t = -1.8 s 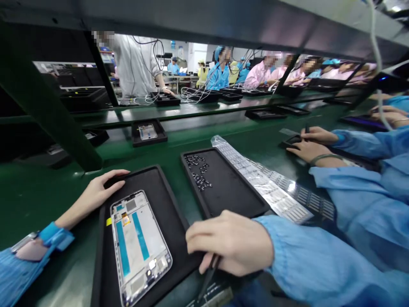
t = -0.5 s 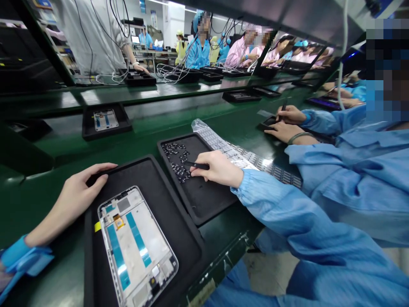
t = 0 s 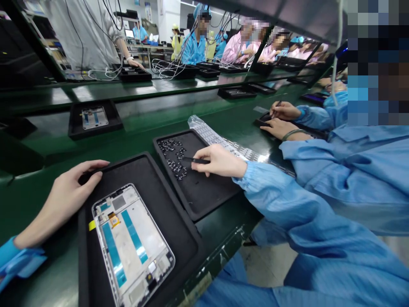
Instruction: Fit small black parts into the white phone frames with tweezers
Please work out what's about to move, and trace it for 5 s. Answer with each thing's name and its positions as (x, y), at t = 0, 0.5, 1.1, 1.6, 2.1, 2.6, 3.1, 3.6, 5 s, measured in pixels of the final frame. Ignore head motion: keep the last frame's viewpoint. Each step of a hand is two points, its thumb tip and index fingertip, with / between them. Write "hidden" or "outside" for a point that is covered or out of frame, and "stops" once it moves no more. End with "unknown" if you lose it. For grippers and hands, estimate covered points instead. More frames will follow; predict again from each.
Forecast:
black tweezers: (197, 160) (184, 132) (184, 133) (179, 128) (150, 121) (129, 126) (122, 134) (122, 131) (118, 165)
black tray with white phone frame: (135, 235) (135, 244) stops
small black part: hidden (170, 146) (166, 146) (158, 140) (129, 134) (108, 139) (103, 144) (100, 144) (102, 174)
left hand: (102, 174)/(105, 163) (170, 151)/(172, 153) (165, 147)/(168, 145) (161, 140)/(161, 141) (128, 135)/(132, 134) (107, 138)/(113, 138) (101, 145)/(106, 145) (97, 143)/(103, 141) (88, 180)/(93, 173)
right hand: (192, 167)/(194, 170) (178, 147)/(172, 145) (165, 138)/(162, 143) (158, 135)/(161, 140) (131, 130)/(133, 137) (107, 137)/(115, 143) (101, 148)/(108, 149) (98, 145)/(106, 148) (112, 173)/(111, 174)

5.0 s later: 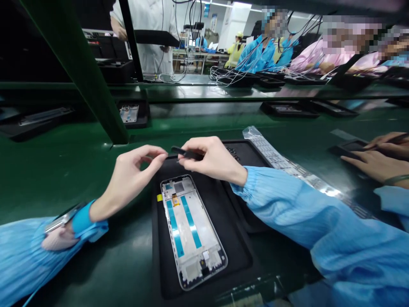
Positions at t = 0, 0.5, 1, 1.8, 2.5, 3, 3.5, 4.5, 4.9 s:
black tweezers: (187, 153) (179, 173) (172, 185) (180, 163) (180, 163) (178, 163) (178, 163) (185, 154) (182, 156)
small black part: (174, 157) (170, 180) (166, 187) (170, 180) (173, 179) (172, 179) stops
left hand: (165, 158)/(167, 154) (163, 186)/(166, 182) (162, 187)/(170, 181) (165, 184)/(169, 186) (170, 179)/(170, 185) (170, 181)/(169, 186) (166, 188)/(173, 184) (163, 187)/(170, 186) (164, 186)/(169, 186)
right hand: (182, 158)/(179, 159) (178, 180)/(176, 181) (177, 185)/(173, 185) (176, 179)/(174, 180) (178, 176)/(173, 177) (176, 177)/(172, 178) (176, 178)/(174, 180) (169, 167)/(177, 163) (167, 170)/(176, 167)

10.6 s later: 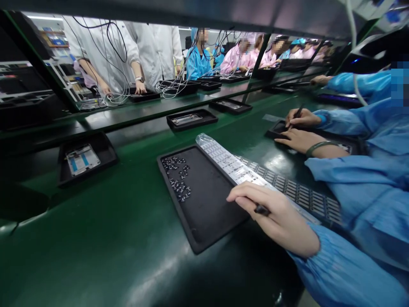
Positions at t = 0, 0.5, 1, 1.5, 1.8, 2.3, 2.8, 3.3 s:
black tweezers: (261, 210) (197, 176) (194, 183) (197, 183) (198, 175) (212, 159) (209, 171) (201, 187)
black tray of small parts: (202, 194) (202, 194) (202, 194) (202, 194) (202, 194) (207, 198) (199, 217) (202, 209)
right hand: (242, 200)/(230, 202) (191, 185)/(190, 184) (189, 189)/(188, 186) (194, 190)/(192, 187) (194, 180)/(192, 180) (206, 170)/(211, 167) (206, 172)/(210, 170) (199, 194)/(197, 192)

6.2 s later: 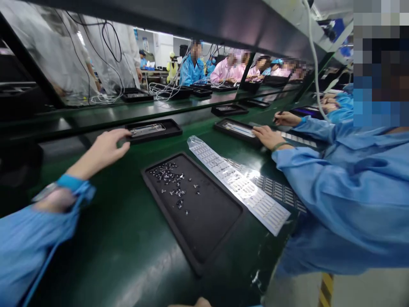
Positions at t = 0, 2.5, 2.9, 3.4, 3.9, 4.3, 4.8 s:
black tweezers: hidden (202, 218) (123, 218) (116, 244) (106, 254) (111, 253) (108, 254)
black tray with white phone frame: (151, 130) outside outside stops
small black part: hidden (181, 235) (102, 250) (94, 273) (91, 275) (92, 278) (95, 276)

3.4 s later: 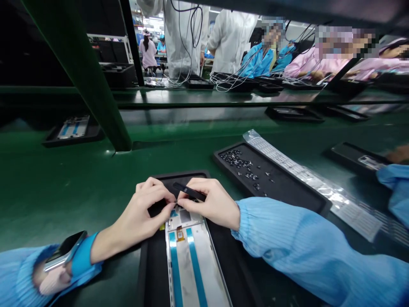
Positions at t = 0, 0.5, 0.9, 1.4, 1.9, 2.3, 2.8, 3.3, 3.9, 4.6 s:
black tweezers: (190, 192) (182, 195) (184, 197) (181, 196) (179, 197) (173, 203) (180, 185) (176, 184) (203, 179) (188, 188)
left hand: (171, 202)/(174, 206) (162, 202)/(167, 199) (165, 208)/(172, 205) (164, 207)/(171, 205) (163, 207)/(171, 203) (163, 206)/(170, 204) (164, 208)/(174, 209) (168, 211)/(174, 214) (166, 209)/(171, 213) (166, 208)/(171, 212)
right hand: (181, 200)/(179, 203) (180, 201)/(176, 200) (183, 202)/(180, 204) (182, 203)/(179, 205) (182, 203)/(185, 205) (180, 208)/(181, 206) (180, 203)/(178, 205) (181, 204)/(178, 203) (180, 183)/(182, 189) (173, 197)/(178, 199)

